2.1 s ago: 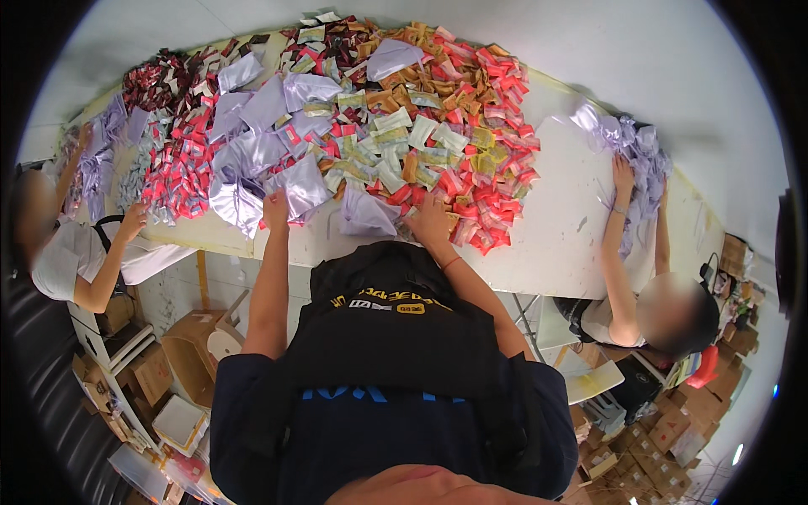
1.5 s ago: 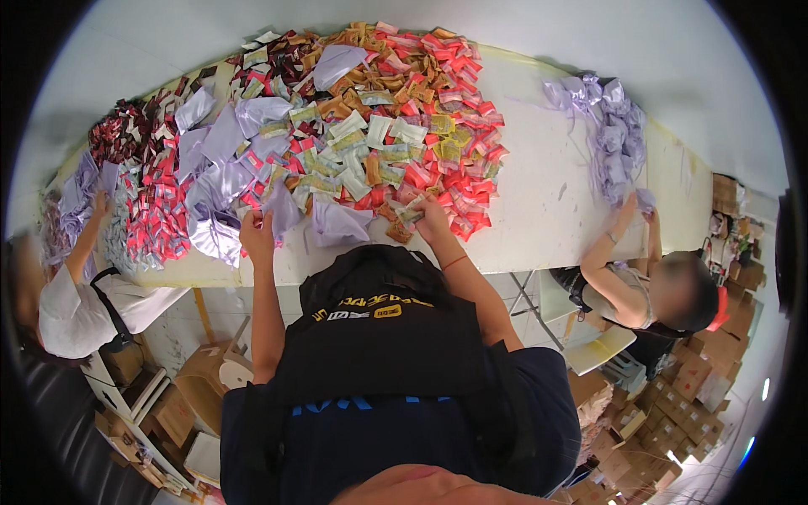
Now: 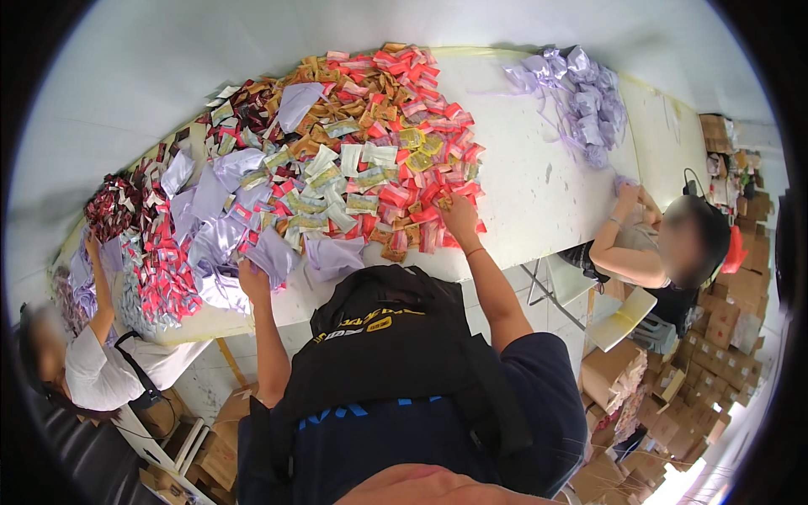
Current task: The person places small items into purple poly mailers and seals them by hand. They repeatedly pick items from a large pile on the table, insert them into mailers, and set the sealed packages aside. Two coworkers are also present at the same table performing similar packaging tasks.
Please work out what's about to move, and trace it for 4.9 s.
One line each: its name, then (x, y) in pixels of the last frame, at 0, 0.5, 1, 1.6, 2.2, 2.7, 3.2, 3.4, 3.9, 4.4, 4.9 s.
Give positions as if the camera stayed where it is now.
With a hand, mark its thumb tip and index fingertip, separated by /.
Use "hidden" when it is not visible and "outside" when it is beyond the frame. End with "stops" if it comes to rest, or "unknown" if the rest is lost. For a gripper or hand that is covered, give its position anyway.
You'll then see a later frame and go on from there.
lavender satin drawstring pouch: (273, 256) (322, 253) (346, 230) (365, 241) (358, 239) (359, 222) (366, 221) (368, 229) (366, 243) (425, 204) (537, 111)
lavender satin drawstring pouch: (332, 256) (332, 256) (332, 256) (332, 256) (332, 256) (332, 256) (332, 256) (332, 256) (332, 256) (332, 256) (355, 259)
handful of assorted small packets: (443, 205) (371, 245) (377, 273) (392, 267) (376, 253) (369, 247) (364, 241) (362, 239) hidden hidden hidden
left hand: (257, 262)/(251, 258) (290, 260)/(286, 242) (351, 270)/(344, 247) (358, 274)/(355, 249) (363, 271)/(359, 240) (367, 264)/(357, 234) (360, 260)/(348, 230) (341, 256)/(340, 233) (327, 252)/(327, 262) (311, 260)/(316, 260) (337, 277)/(335, 275)
right hand: (440, 205)/(451, 201) (372, 246)/(383, 245) (350, 263)/(346, 252) (371, 253)/(362, 251) (375, 239)/(365, 230) (367, 245)/(367, 233) (370, 233)/(376, 216) (369, 237)/(372, 223) (374, 241)/(381, 244) (463, 181)/(464, 197) (432, 227)/(434, 213)

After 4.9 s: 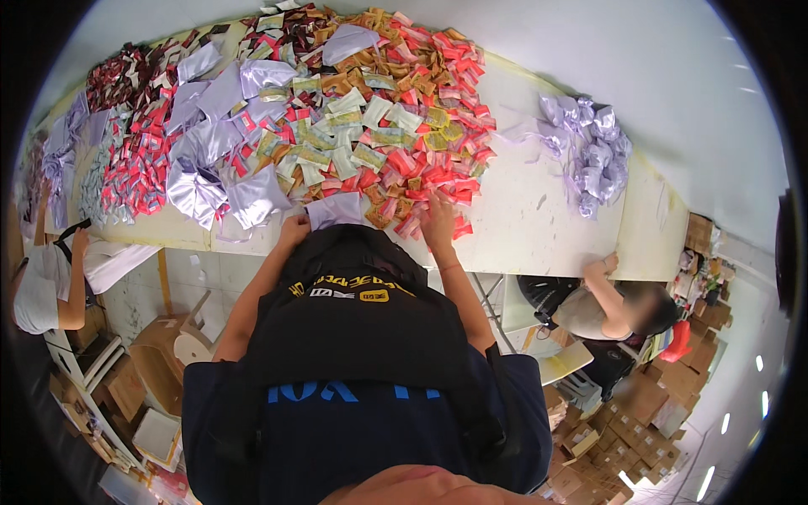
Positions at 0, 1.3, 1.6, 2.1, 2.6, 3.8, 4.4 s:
lavender satin drawstring pouch: (335, 212) (323, 209) (328, 199) (335, 185) (340, 176) (340, 208) (371, 218)
handful of assorted small packets: hidden (455, 173) (442, 133) (413, 140) (353, 209) (355, 207) (381, 213)
left hand: (310, 224)/(308, 222) (301, 222)/(305, 207) (301, 216)/(305, 200) (301, 207)/(307, 185) (320, 205)/(328, 173) (339, 210)/(343, 175) (356, 222)/(380, 194)
right hand: (424, 207)/(432, 194) (456, 160)/(451, 157) (451, 137)/(448, 126) (402, 141)/(414, 140) (355, 212)/(356, 188) (357, 196)/(345, 189) (397, 208)/(384, 203)

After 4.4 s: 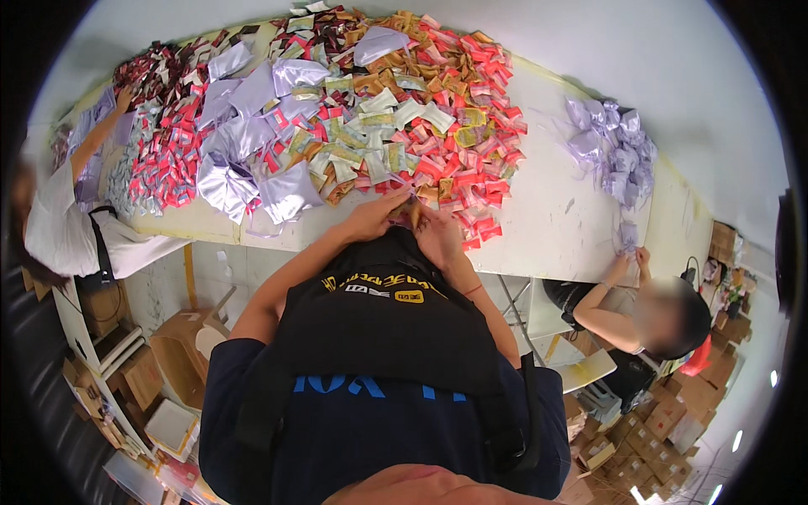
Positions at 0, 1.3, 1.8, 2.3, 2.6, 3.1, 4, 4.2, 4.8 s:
lavender satin drawstring pouch: (404, 212) (398, 206) (396, 209) (390, 197) (383, 193) (380, 191) (578, 136) stops
lavender satin drawstring pouch: (289, 193) (289, 193) (289, 193) (289, 193) (289, 193) (289, 193) (299, 189) (302, 189) (316, 205)
handful of assorted small packets: (412, 212) (403, 208) (393, 208) hidden hidden hidden hidden hidden hidden
handful of assorted small packets: hidden hidden hidden hidden hidden hidden hidden (406, 172) (468, 139)
left hand: (386, 221)/(411, 193) (382, 206)/(381, 180) (381, 225)/(372, 219) (356, 182)/(360, 192) (352, 183)/(357, 194) (317, 180)/(317, 183) (281, 189)/(280, 191) (287, 182)/(285, 185) (310, 185)/(304, 188)
right hand: (428, 207)/(415, 202) (409, 196)/(406, 185) (418, 196)/(407, 199) (437, 207)/(437, 215) (423, 203)/(431, 182) (414, 186)/(416, 196) (398, 166)/(399, 146) (406, 173)/(412, 156) (461, 143)/(467, 134)

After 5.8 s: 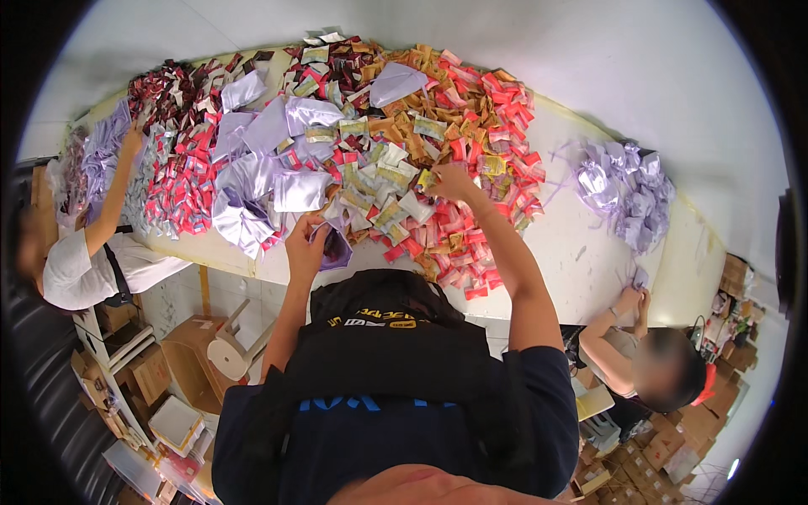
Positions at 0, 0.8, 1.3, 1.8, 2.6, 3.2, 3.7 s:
lavender satin drawstring pouch: (332, 244) (348, 255) (354, 256) (353, 246) (371, 245) (388, 232) (400, 242)
handful of assorted small packets: (429, 181) (422, 177) (415, 146) (423, 179) (403, 268) (393, 247) hidden
left hand: (325, 226)/(321, 224) (344, 237)/(342, 235) (352, 234)/(349, 233) (347, 225)/(345, 224) (369, 221)/(365, 219) (383, 229)/(382, 231) (404, 242)/(400, 239)
right hand: (436, 187)/(432, 172) (418, 182)/(430, 165) (404, 157)/(412, 149) (412, 183)/(427, 177) (390, 257)/(378, 255) (394, 219)/(387, 218) (396, 248)/(406, 249)

